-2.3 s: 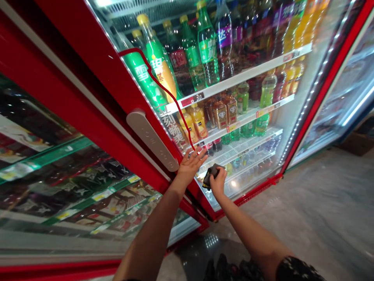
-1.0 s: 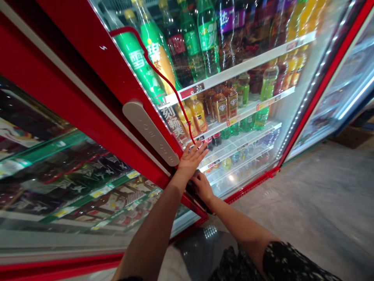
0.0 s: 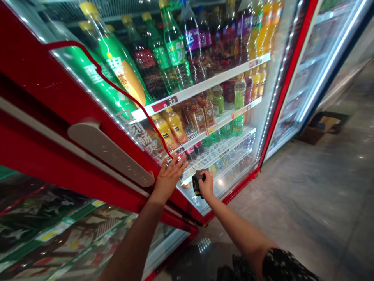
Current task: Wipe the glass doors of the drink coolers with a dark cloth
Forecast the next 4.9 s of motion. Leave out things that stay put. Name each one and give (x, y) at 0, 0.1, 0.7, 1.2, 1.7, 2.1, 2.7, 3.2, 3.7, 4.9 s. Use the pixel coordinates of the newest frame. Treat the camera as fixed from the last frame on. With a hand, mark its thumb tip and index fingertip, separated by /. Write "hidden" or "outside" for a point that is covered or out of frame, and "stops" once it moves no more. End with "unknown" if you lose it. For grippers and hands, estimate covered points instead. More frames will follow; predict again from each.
dark cleaning cloth: (198, 182) (205, 174) (206, 174) (205, 163) (213, 164) (212, 172) (210, 169) (190, 185) (177, 199) (213, 169)
left hand: (175, 174)/(189, 163) (175, 173)/(189, 162) (175, 173)/(189, 162) (174, 174)/(187, 163) (195, 184)/(198, 171) (199, 191)/(198, 181) (200, 185)/(198, 180) (194, 192)/(191, 193) (192, 191)/(187, 191) (206, 184)/(209, 181)
right hand: (203, 179)/(202, 174) (209, 173)/(208, 168) (211, 170)/(213, 166) (209, 167)/(204, 163) (214, 169)/(206, 172) (214, 178)/(207, 179) (214, 173)/(208, 173) (194, 187)/(189, 193) (183, 202)/(177, 208) (215, 173)/(210, 177)

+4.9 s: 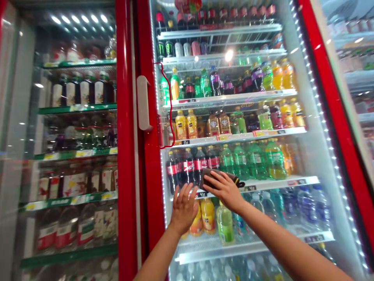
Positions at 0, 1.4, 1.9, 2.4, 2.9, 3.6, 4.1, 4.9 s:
dark cleaning cloth: (212, 179) (274, 152) (299, 150) (320, 153) (331, 157) (337, 138) (338, 160) (324, 162)
left hand: (195, 200)/(197, 187) (260, 182)/(263, 167) (265, 183)/(272, 171) stops
right hand: (214, 189)/(203, 186) (278, 165)/(269, 150) (297, 162)/(295, 146) (316, 159)/(317, 144) (328, 162)/(330, 147) (334, 149)/(335, 133) (336, 162)/(333, 155) (325, 161)/(323, 156)

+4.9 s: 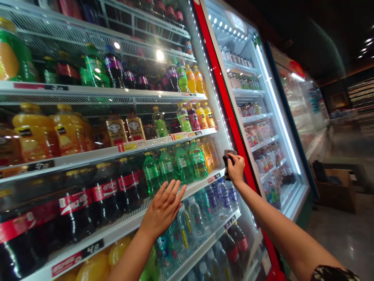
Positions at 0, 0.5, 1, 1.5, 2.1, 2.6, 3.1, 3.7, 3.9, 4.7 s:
dark cleaning cloth: (229, 162) (218, 170) (211, 182) (209, 184) (188, 192) (172, 211) (161, 216) (119, 244) (129, 241) outside
left hand: (182, 202)/(188, 187) (182, 203)/(188, 188) (180, 214)/(186, 192) (150, 235)/(163, 204) (152, 235)/(163, 205) (134, 280)/(137, 242) outside/(112, 259) outside outside outside
right hand: (229, 162)/(228, 157) (219, 174)/(216, 166) (213, 184)/(207, 177) (209, 186)/(204, 177) (193, 200)/(184, 190) (180, 217)/(165, 214) (164, 224)/(149, 221) (134, 252)/(109, 252) (132, 252)/(108, 251) outside

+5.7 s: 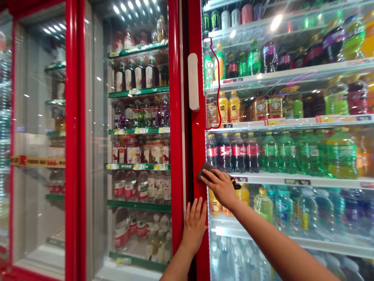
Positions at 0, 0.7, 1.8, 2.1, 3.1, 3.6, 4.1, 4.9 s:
dark cleaning cloth: (207, 173) (202, 183) (249, 191) (285, 179) (335, 178) outside outside outside
left hand: (208, 225)/(207, 202) (201, 232)/(200, 210) (234, 220)/(236, 201) (252, 219)/(253, 198) (305, 220)/(315, 197) (325, 219)/(343, 195) (332, 227)/(362, 204) (331, 224)/(361, 208)
right hand: (211, 185)/(202, 179) (203, 198)/(196, 194) (252, 199)/(242, 191) (283, 192)/(272, 177) (345, 194)/(329, 176) outside outside outside

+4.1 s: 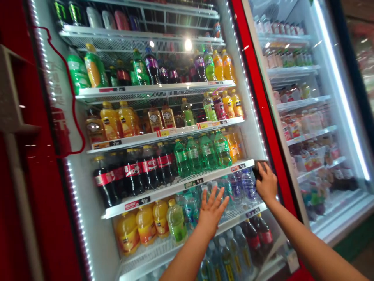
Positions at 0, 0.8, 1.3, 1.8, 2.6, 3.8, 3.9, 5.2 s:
dark cleaning cloth: (261, 170) (276, 162) (259, 183) (244, 189) (211, 198) (163, 214) (157, 224) (89, 249)
left hand: (219, 225)/(229, 198) (218, 223)/(230, 201) (219, 221)/(230, 201) (218, 223)/(228, 200) (186, 248)/(190, 220) (141, 274)/(146, 235) (141, 275)/(146, 236) outside
right hand: (258, 178)/(255, 163) (268, 170)/(273, 157) (256, 191)/(257, 177) (249, 199)/(240, 184) (218, 210)/(205, 201) (169, 228)/(152, 219) (164, 236)/(146, 230) (92, 263)/(62, 265)

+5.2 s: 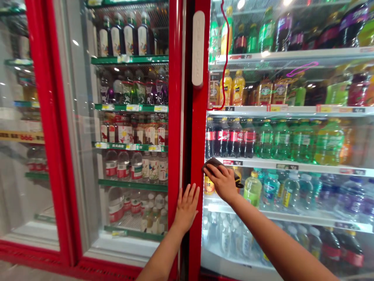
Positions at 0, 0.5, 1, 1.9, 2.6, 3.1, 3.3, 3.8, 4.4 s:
dark cleaning cloth: (213, 168) (213, 180) (202, 186) (221, 199) (255, 173) (296, 187) (287, 195) (323, 186) outside
left hand: (199, 211)/(199, 188) (200, 213)/(200, 190) (198, 216)/(197, 196) (202, 218)/(202, 198) (224, 208)/(227, 189) (250, 207)/(257, 190) (261, 211)/(270, 195) (290, 212)/(306, 199) (305, 208)/(332, 199)
right hand: (213, 177)/(203, 169) (213, 187)/(203, 184) (200, 195)/(193, 191) (220, 204)/(210, 199) (255, 186)/(247, 176) (291, 197)/(290, 185) (290, 203)/(281, 191) (325, 198)/(320, 184) (368, 213)/outside

